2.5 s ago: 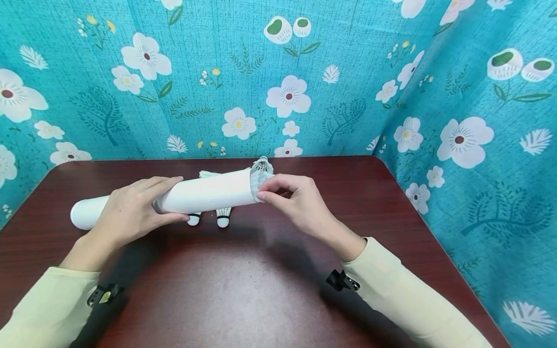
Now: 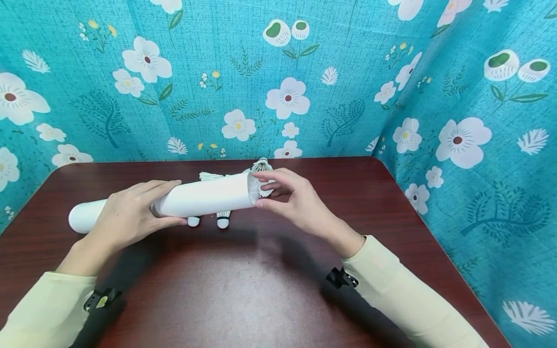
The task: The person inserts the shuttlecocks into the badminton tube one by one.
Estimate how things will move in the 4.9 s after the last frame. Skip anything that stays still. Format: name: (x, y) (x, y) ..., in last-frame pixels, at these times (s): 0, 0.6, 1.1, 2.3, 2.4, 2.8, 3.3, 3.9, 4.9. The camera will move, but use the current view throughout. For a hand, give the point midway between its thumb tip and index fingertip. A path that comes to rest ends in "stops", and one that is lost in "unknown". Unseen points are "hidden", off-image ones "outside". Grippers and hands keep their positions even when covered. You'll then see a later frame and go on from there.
white feather shuttlecock: (265, 188) (265, 188) (265, 187) (271, 178) (273, 178) (282, 176) (284, 179) (287, 177) (268, 186)
right hand: (261, 190) (280, 187) (275, 188) (287, 186) (288, 185) (295, 184) (297, 187) (307, 186) (281, 202)

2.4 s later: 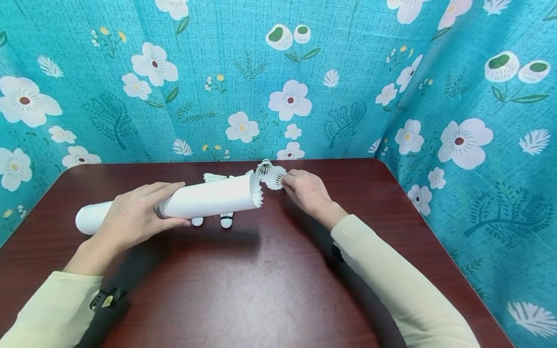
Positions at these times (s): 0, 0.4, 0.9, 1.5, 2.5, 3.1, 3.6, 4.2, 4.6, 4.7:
white feather shuttlecock: (275, 178) (284, 176) (285, 178) (288, 175) (269, 184) (263, 184) (260, 188) stops
right hand: (290, 186) (297, 184) (298, 187) (308, 186) (283, 201) (276, 202) (272, 205) (273, 190) (268, 191) (268, 191)

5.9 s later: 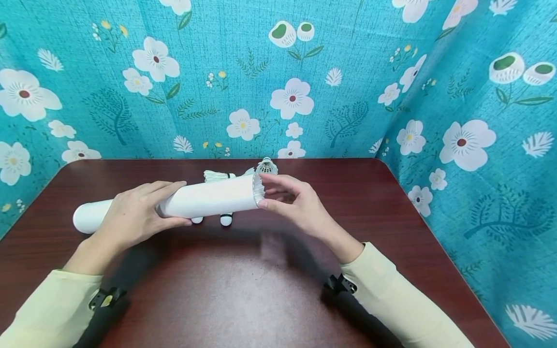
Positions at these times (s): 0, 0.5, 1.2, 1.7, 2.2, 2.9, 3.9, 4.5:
white feather shuttlecock: (267, 167) (267, 167) (267, 167) (263, 168) (264, 168) (268, 168) (271, 172) (276, 184)
right hand: (266, 190) (278, 175) (280, 165) (279, 166) (280, 166) (285, 166) (291, 171) (300, 183)

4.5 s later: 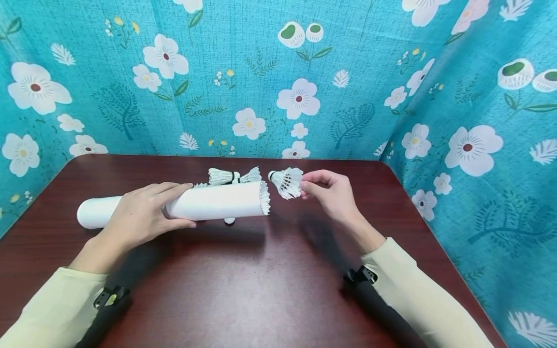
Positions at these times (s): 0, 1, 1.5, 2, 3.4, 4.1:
white feather shuttlecock: (286, 182) (279, 204) (273, 201) stops
right hand: (306, 183) (297, 205) (287, 201) (286, 198) (283, 201) (281, 202)

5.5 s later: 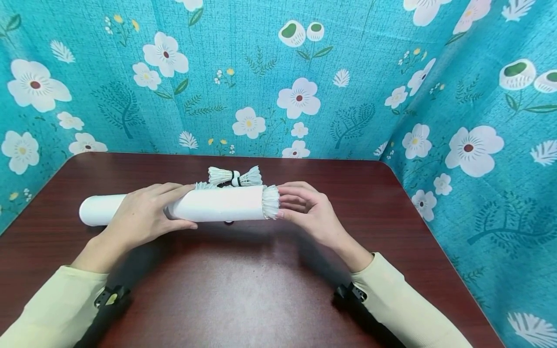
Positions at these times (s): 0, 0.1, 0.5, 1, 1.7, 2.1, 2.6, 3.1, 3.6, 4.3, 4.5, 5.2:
right hand: (281, 203) (281, 203) (277, 202) (272, 204) (274, 207) (272, 205) (269, 206) (269, 204) (280, 191) (267, 178) (264, 176) (262, 176)

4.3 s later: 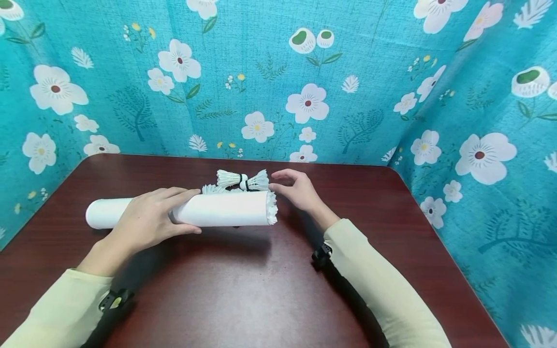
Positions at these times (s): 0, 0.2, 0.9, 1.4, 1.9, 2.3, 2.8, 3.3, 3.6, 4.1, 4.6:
white feather shuttlecock: (257, 181) (257, 181) (257, 181) (261, 181) (268, 182) (281, 187) (298, 200) (289, 213) (283, 214) (282, 216) (278, 211)
right hand: (276, 181) (272, 180) (270, 179) (274, 179) (283, 181) (299, 186) (319, 202) (310, 215) (299, 219) (290, 220) (290, 214)

